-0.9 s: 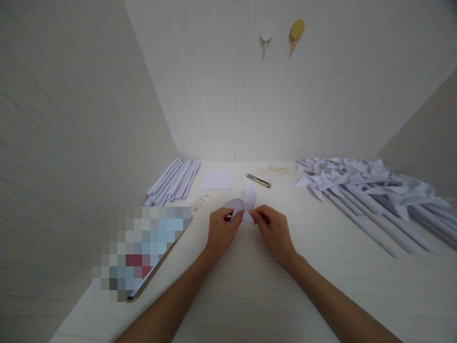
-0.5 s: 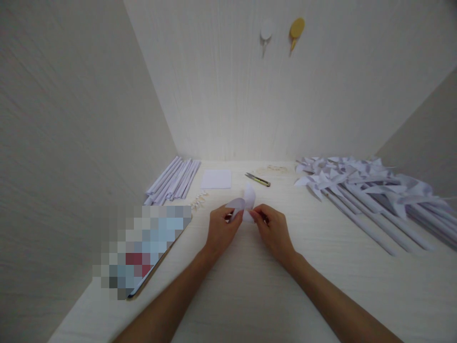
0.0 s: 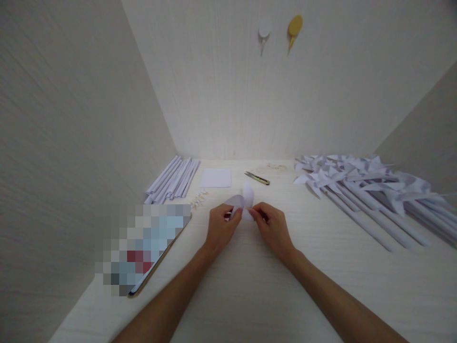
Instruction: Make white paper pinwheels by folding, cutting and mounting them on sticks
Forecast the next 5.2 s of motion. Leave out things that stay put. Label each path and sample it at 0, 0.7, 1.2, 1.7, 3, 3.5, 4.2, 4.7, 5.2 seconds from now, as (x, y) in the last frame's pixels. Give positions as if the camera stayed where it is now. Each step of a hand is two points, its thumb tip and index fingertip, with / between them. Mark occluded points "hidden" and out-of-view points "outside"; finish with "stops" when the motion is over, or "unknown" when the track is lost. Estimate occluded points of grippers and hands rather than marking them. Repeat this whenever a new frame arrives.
left hand: (240, 209)/(237, 221) (240, 210)/(242, 218) (241, 211)/(244, 215) (240, 211)/(243, 215) (242, 213)/(246, 217) (241, 212)/(245, 216) (242, 213)/(245, 217) (241, 213)/(244, 218) (240, 210)/(241, 217)

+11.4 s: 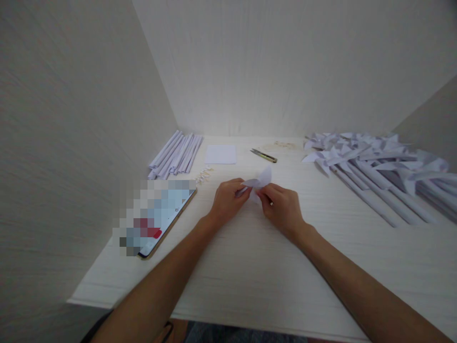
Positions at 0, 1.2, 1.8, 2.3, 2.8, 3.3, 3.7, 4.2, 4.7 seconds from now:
left hand: (250, 189)/(250, 197) (250, 186)/(249, 195) (249, 187)/(247, 197) (249, 186)/(251, 191) (250, 189)/(255, 190) (253, 191)/(258, 187) (252, 187)/(258, 189) (253, 185)/(256, 193) (255, 187)/(257, 186)
right hand: (257, 193)/(261, 202) (255, 187)/(259, 198) (255, 189)/(261, 200) (256, 188)/(258, 196) stops

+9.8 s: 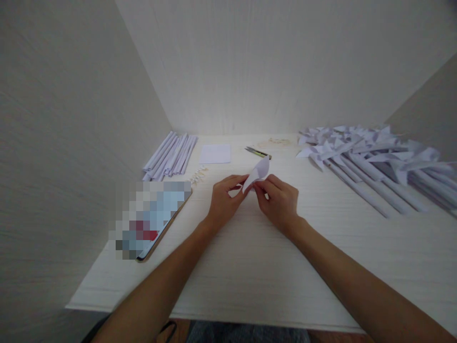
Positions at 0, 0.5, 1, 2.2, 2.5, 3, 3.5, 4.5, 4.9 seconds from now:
right hand: (256, 185)/(253, 191) (257, 183)/(258, 188) (257, 185)/(258, 188) (262, 185)/(264, 192) (259, 185)/(262, 188) (261, 184)/(265, 192) (263, 184)/(269, 196) (262, 183)/(265, 194) (261, 181)/(260, 189)

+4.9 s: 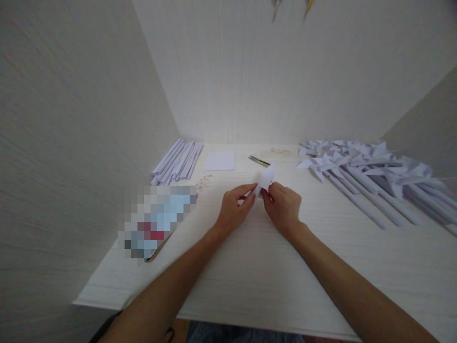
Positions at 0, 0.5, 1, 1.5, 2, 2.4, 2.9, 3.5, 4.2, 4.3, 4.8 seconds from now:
white paper pinwheel: (263, 181) (258, 188) (255, 192) (253, 197) (249, 192) (251, 194) (249, 196) (248, 193) (253, 197) stops
left hand: (255, 193)/(261, 184) (247, 185)/(249, 182) (250, 191)/(248, 189) (249, 196)/(247, 198) (250, 194)/(247, 200) (251, 200)/(248, 205) (255, 202)/(250, 206) (247, 194)/(247, 203) (254, 199)/(255, 201) (253, 199)/(254, 201) (251, 200)/(245, 200)
right hand: (263, 188)/(262, 196) (262, 189)/(262, 194) (257, 194)/(255, 196) (254, 198)/(254, 201) (252, 195)/(252, 197) (254, 195)/(255, 198) (251, 198)/(253, 201) (265, 186)/(257, 184) (258, 202)/(254, 196) (258, 203)/(254, 196) (256, 205)/(254, 200)

